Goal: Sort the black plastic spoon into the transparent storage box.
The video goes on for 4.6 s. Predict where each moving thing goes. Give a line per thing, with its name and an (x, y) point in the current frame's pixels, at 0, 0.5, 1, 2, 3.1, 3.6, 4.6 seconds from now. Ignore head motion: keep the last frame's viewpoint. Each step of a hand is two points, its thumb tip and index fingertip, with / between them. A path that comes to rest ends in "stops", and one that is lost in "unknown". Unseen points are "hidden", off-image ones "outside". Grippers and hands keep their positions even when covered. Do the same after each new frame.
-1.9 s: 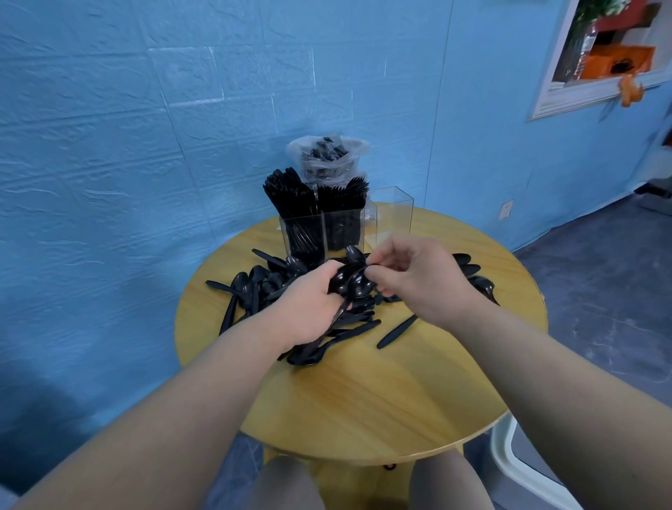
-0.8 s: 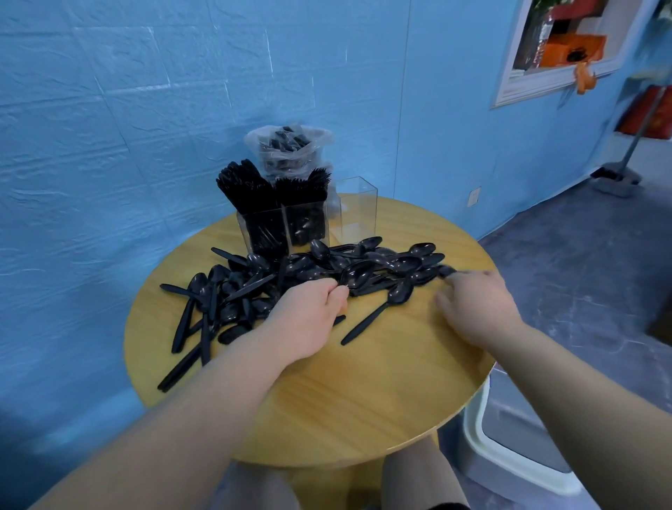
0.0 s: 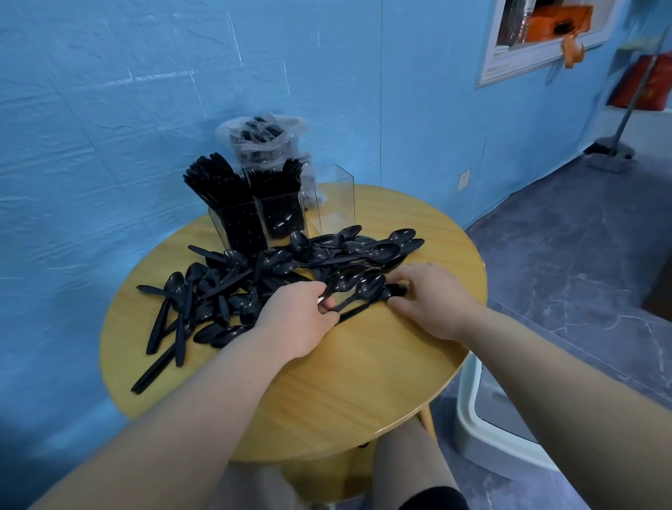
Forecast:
bunch of black plastic spoons: (338, 289) (346, 303) (344, 277) (357, 137) (331, 192) stops
black plastic spoon: (371, 303) (357, 314) hidden hidden hidden hidden hidden
bunch of black plastic spoons: hidden hidden hidden hidden hidden (368, 265) (376, 281)
left hand: (334, 306)/(330, 305) (336, 310)/(338, 322) (328, 273)/(326, 308) (317, 189)/(312, 157) (321, 235)/(322, 217) (355, 294)/(346, 264) (344, 293)/(347, 277)
right hand: (385, 292)/(379, 274) (380, 282)/(368, 252) (359, 261)/(360, 256) (384, 116)/(373, 103) (375, 193)/(363, 172) (395, 262)/(395, 255) (400, 266)/(393, 260)

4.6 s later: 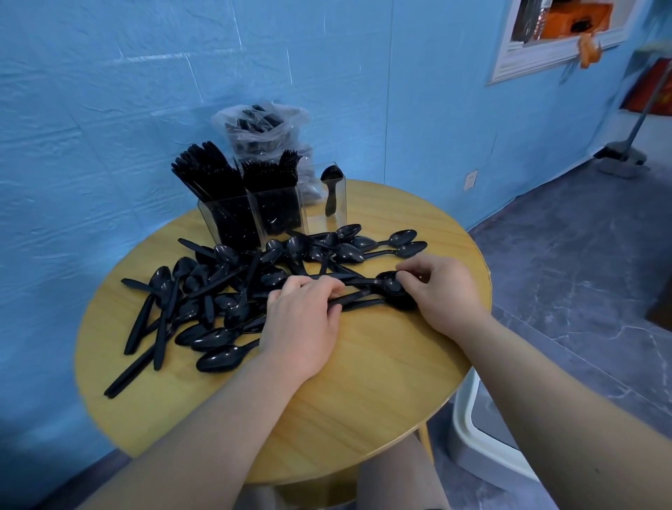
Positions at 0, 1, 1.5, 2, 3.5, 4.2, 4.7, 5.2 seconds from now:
bunch of black plastic spoons: (373, 286) (353, 265) (333, 253) (338, 133) (308, 191) stops
black plastic spoon: hidden (373, 302) (373, 302) (373, 302) (358, 326) (354, 315) (331, 279) (312, 288)
bunch of black plastic spoons: hidden hidden hidden (238, 320) (238, 320) (217, 353) (184, 381) (108, 279)
left hand: (339, 297)/(343, 280) (315, 266)/(328, 256) (301, 264)/(314, 262) (286, 189)/(283, 147) (294, 332)/(301, 309) (236, 348)/(218, 315) (227, 354)/(227, 345) (191, 236)/(184, 231)
right hand: (399, 270)/(393, 264) (395, 249)/(404, 254) (368, 242)/(358, 230) (367, 114)/(359, 100) (368, 296)/(371, 293) (377, 307)/(367, 305) (363, 290)/(344, 276) (353, 240)/(330, 228)

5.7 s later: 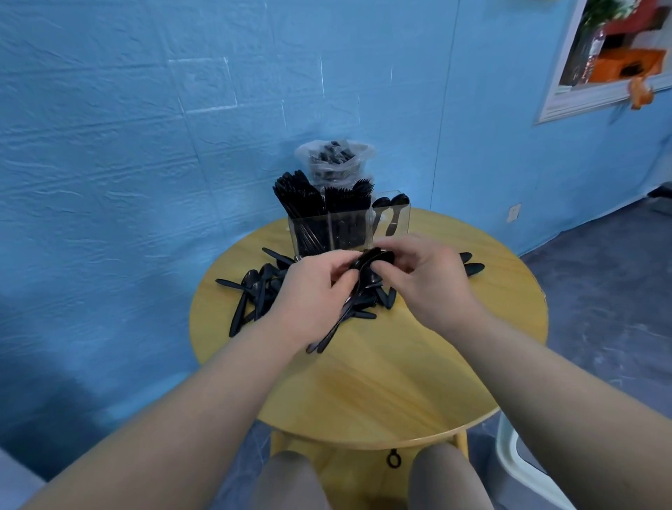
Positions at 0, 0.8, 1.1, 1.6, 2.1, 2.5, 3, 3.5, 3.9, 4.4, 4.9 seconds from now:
clear three-compartment cutlery box: (350, 229) (350, 229) (350, 229) (350, 229) (350, 229) (350, 229) (350, 229) (350, 229) (350, 229) (349, 233) (350, 243)
bunch of black plastic spoons: (350, 289) (260, 315) (259, 312) (290, 284) (344, 267) (365, 256) (407, 161) (378, 207) (382, 223) stops
black plastic spoon: (319, 334) (319, 334) (294, 342) (347, 285) (352, 258) hidden hidden hidden hidden hidden hidden
left hand: (354, 268)/(374, 248) (265, 312)/(266, 299) (265, 316)/(274, 315) (285, 298)/(287, 274) (338, 277)/(339, 278) (351, 264)/(362, 246) (364, 207)/(362, 175) (362, 224)/(364, 193) (307, 225)/(275, 208) (317, 232)/(295, 216) (314, 241)/(293, 222)
right hand: (372, 261)/(368, 241) (333, 306)/(319, 300) (293, 340)/(282, 322) (348, 266)/(343, 267) (352, 258)/(366, 253) (387, 238)/(375, 227) (434, 142)/(426, 134) (386, 191)/(374, 186) (387, 216)/(415, 186) (383, 222)/(400, 202) (391, 231)/(417, 200)

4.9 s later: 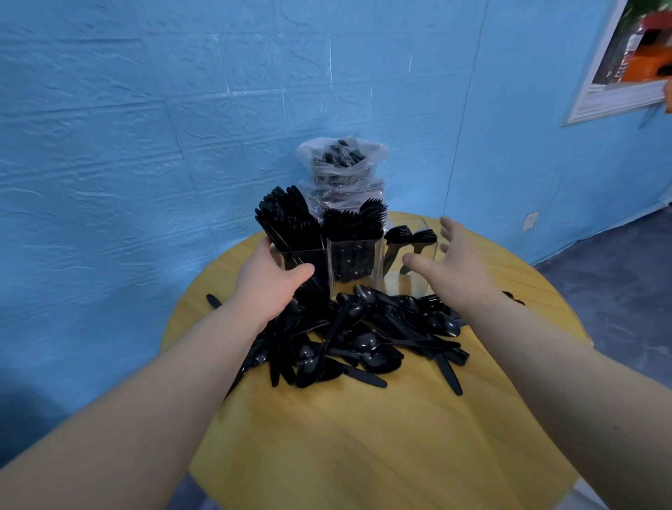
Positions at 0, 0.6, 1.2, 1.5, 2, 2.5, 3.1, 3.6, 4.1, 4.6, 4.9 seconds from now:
pile of black plastic spoons: (352, 331) (319, 332) (345, 343) (349, 350) stops
bunch of black plastic spoons: hidden hidden (311, 399) (305, 404) (288, 398) (304, 392) (301, 333) (332, 355) (319, 346) (309, 339) (330, 357)
left hand: (312, 263)/(288, 236) (287, 390)/(254, 320) (343, 396)/(288, 324) (328, 415)/(299, 371) (284, 417)/(280, 390) (296, 395)/(304, 361) (278, 356)/(286, 330) (306, 371)/(320, 348) (298, 363)/(313, 340) (289, 355)/(301, 333) (308, 367)/(325, 365)
right hand: (406, 255)/(438, 217) (296, 371)/(311, 309) (363, 385)/(365, 337) (380, 395)/(382, 365) (346, 436)/(341, 403) (355, 404)/(366, 373) (382, 348)/(386, 309) (386, 352)/(401, 293) (382, 357)/(396, 297) (405, 352)/(397, 317) (403, 356)/(394, 322)

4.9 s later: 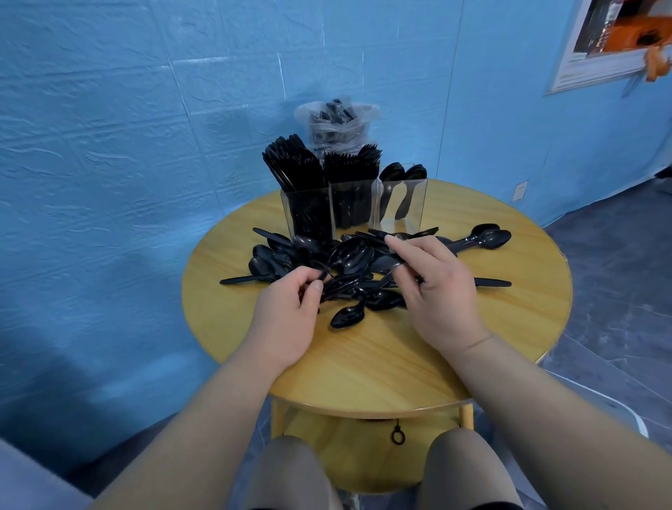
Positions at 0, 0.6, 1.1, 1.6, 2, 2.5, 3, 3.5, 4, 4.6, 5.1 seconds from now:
bunch of black plastic spoons: (336, 268) (332, 262) (337, 266) (362, 269) (362, 264) (452, 103) (403, 177) (395, 189) stops
black plastic spoon: (359, 306) (359, 306) (359, 306) (359, 306) (359, 306) (359, 306) (359, 306) (359, 306) (363, 305) (352, 301) (333, 234)
black plastic spoon: hidden hidden hidden hidden hidden hidden hidden hidden (391, 299) (421, 291) (415, 289)
left hand: (317, 279)/(332, 276) (316, 278)/(329, 268) (317, 277)/(330, 268) (345, 291)/(355, 278) (332, 282)/(342, 266) (375, 181)/(374, 146) (395, 178)/(398, 154) (372, 233)/(377, 215) (372, 317)/(353, 297) (340, 308)/(347, 294) (329, 230)/(340, 217)
right hand: (399, 257)/(391, 234) (401, 255)/(389, 245) (391, 262)/(382, 253) (386, 261)/(384, 242) (381, 262)/(379, 243) (509, 65)/(496, 57) (424, 154)/(407, 156) (424, 226)/(409, 221) (383, 293)/(391, 283) (436, 277)/(440, 281) (440, 282)/(440, 278)

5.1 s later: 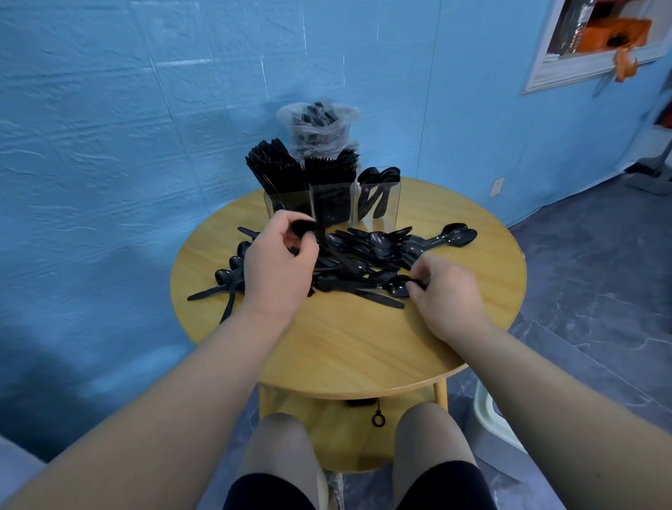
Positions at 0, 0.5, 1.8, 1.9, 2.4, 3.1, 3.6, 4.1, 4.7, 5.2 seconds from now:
black plastic spoon: (312, 236) (334, 208) (395, 173) (409, 136) (390, 159) (387, 182) stops
black plastic spoon: (388, 284) (392, 245) (400, 169) (413, 133) (392, 157) (389, 182) stops
black plastic spoon: hidden (412, 283) (412, 283) (412, 283) (412, 283) (412, 283) (400, 291) (388, 272) stops
black plastic spoon: (362, 293) (362, 293) (362, 293) (362, 293) (362, 293) (362, 293) (384, 297) (378, 320) (364, 334) (364, 334)
black plastic spoon: hidden hidden hidden hidden hidden hidden hidden (414, 268) (417, 271) (433, 244)
left hand: (308, 232)/(317, 221) (325, 202)/(341, 192) (383, 194)/(380, 162) (366, 178)/(358, 136) (372, 188)/(375, 156) (371, 211)/(375, 187) (381, 286)/(381, 261) (392, 292)/(376, 272) (379, 291)/(374, 279) (373, 285)/(372, 273)
right hand: (410, 278)/(410, 274) (425, 230)/(413, 226) (434, 149)/(424, 140) (447, 111)/(440, 97) (405, 143)/(394, 131) (424, 190)/(410, 171) (415, 281)/(413, 274) (416, 284)/(395, 281) (413, 269)/(415, 251) (440, 257)/(438, 240)

